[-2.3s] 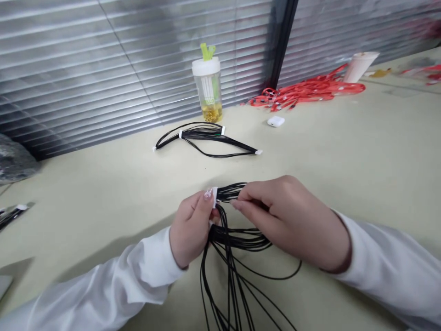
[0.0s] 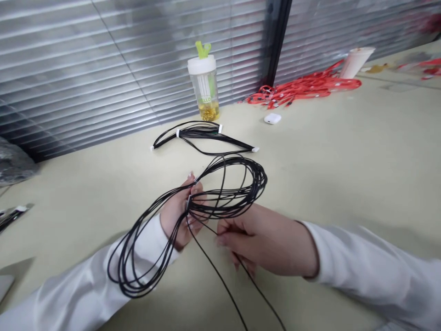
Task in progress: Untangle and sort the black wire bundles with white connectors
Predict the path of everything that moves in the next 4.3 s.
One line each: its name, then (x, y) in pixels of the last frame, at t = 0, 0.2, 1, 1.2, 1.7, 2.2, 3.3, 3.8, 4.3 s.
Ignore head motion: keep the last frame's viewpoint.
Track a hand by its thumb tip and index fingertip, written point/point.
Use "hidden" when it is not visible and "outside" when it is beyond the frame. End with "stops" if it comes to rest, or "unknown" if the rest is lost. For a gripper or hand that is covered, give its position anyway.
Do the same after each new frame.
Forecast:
black wire bundle with white connectors: (200, 204) (202, 204) (214, 219) (220, 226) (224, 231) (224, 234) (222, 207) (221, 212) (217, 227)
left hand: (198, 176)/(194, 195) (199, 178)/(195, 194) (200, 176)/(200, 204) (201, 180)/(203, 209) (204, 184)/(205, 213) (205, 185)/(207, 216) (189, 173)/(196, 192) (188, 171)/(193, 193) (193, 181)/(200, 208)
right hand: (223, 236)/(226, 248) (244, 213)/(238, 218) (250, 182)/(241, 182) (245, 193)/(250, 207) (241, 199)/(245, 213) (241, 204)/(233, 212) (270, 233)/(280, 238) (275, 210)/(279, 215) (278, 188)/(258, 131)

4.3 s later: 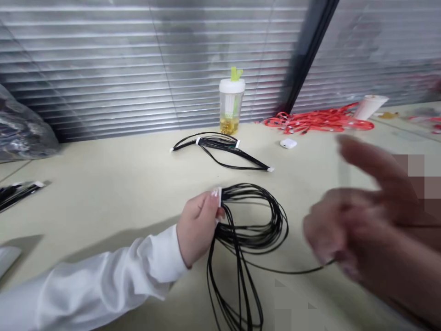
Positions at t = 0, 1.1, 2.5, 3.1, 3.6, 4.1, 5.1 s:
black wire bundle with white connectors: (241, 237) (241, 252) (253, 260) (252, 257) (260, 275) (268, 272) (237, 159)
left hand: (216, 188)/(218, 215) (227, 206)/(224, 233) (238, 209)/(234, 234) (225, 238)/(208, 240) (186, 190)/(172, 211) (184, 185)/(169, 203) (216, 150)/(208, 149)
right hand: (310, 209)/(300, 156) (258, 236)/(272, 254) (256, 211)/(251, 202) (301, 191)/(287, 180) unknown

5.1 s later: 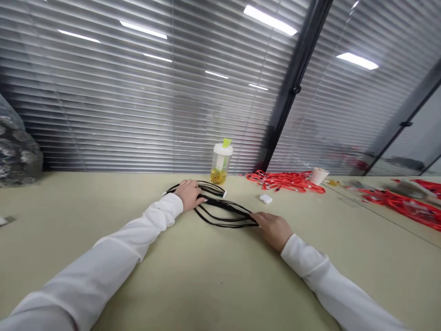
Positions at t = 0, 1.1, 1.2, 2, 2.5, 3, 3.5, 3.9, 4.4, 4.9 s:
black wire bundle with white connectors: (224, 211) (208, 201) (206, 202) (209, 202) (208, 202) (216, 202) stops
black wire bundle with white connectors and loose ends: hidden outside outside outside outside outside hidden (226, 267) (210, 195) (229, 218)
right hand: (259, 225)/(250, 218) (236, 198)/(236, 190) (236, 200)/(237, 192) (235, 202)/(235, 196) (234, 202)/(235, 196) (242, 191)/(243, 183) (187, 251)/(176, 261) (220, 233)/(218, 243) (206, 160)/(218, 182) (225, 154)/(236, 173)

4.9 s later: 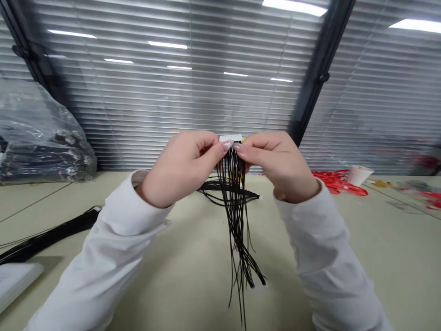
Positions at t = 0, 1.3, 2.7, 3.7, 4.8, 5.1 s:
black wire bundle with white connectors and loose ends: (236, 204) (210, 206) (223, 209) (218, 183) (211, 193) (211, 193)
left hand: (232, 146)/(215, 168) (227, 151)/(214, 165) (236, 159)/(215, 170) (228, 146)/(213, 167) (209, 135)/(215, 133) (206, 134)/(220, 135)
right hand: (235, 149)/(245, 166) (237, 170)/(231, 155) (225, 179)/(226, 183) unknown

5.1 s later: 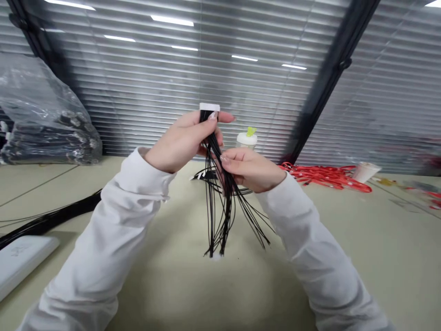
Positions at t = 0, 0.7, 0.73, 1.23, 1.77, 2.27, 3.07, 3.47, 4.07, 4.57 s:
black wire bundle with white connectors and loose ends: (222, 179) (199, 155) (201, 157) (197, 180) (201, 188) (206, 182) (226, 172) (226, 178) stops
left hand: (218, 119)/(232, 121) (222, 133)/(219, 143) (222, 137)/(218, 148) (222, 135)/(217, 147) (221, 130)/(216, 145) (212, 119)/(214, 138) (210, 121)/(203, 142) (214, 144)/(195, 158) (207, 164)/(191, 165) (198, 160)/(211, 148)
right hand: (216, 160)/(222, 174) (233, 153)/(242, 159) (235, 156)/(245, 161) (213, 183)/(214, 190) (221, 186)/(215, 188) (212, 183)/(218, 190) (235, 154)/(240, 171) (243, 174)/(240, 179) (258, 159)/(265, 174) (258, 156)/(253, 168)

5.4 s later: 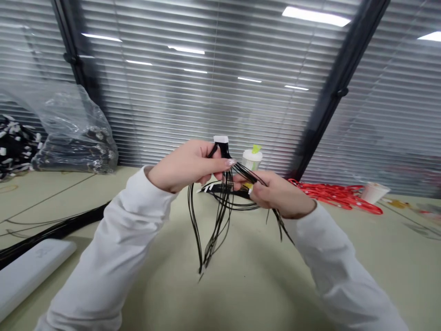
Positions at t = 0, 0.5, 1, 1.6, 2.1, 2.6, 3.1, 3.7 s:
black wire bundle with white connectors and loose ends: (224, 195) (230, 203) (230, 197) (226, 213) (220, 211) (223, 203) (223, 213) (253, 178)
left hand: (236, 165)/(219, 172) (235, 168)/(223, 174) (226, 162)/(233, 164) (231, 178)/(232, 172) (233, 163)/(224, 179) (224, 152)/(225, 163) (224, 154)/(227, 167) (242, 195)/(248, 202)
right hand: (242, 187)/(228, 183) (252, 184)/(248, 196) (231, 184)/(222, 175) (224, 201)/(227, 206) (239, 189)/(245, 191) (236, 193)/(228, 201) (231, 242)/(221, 236) (257, 192)/(258, 197)

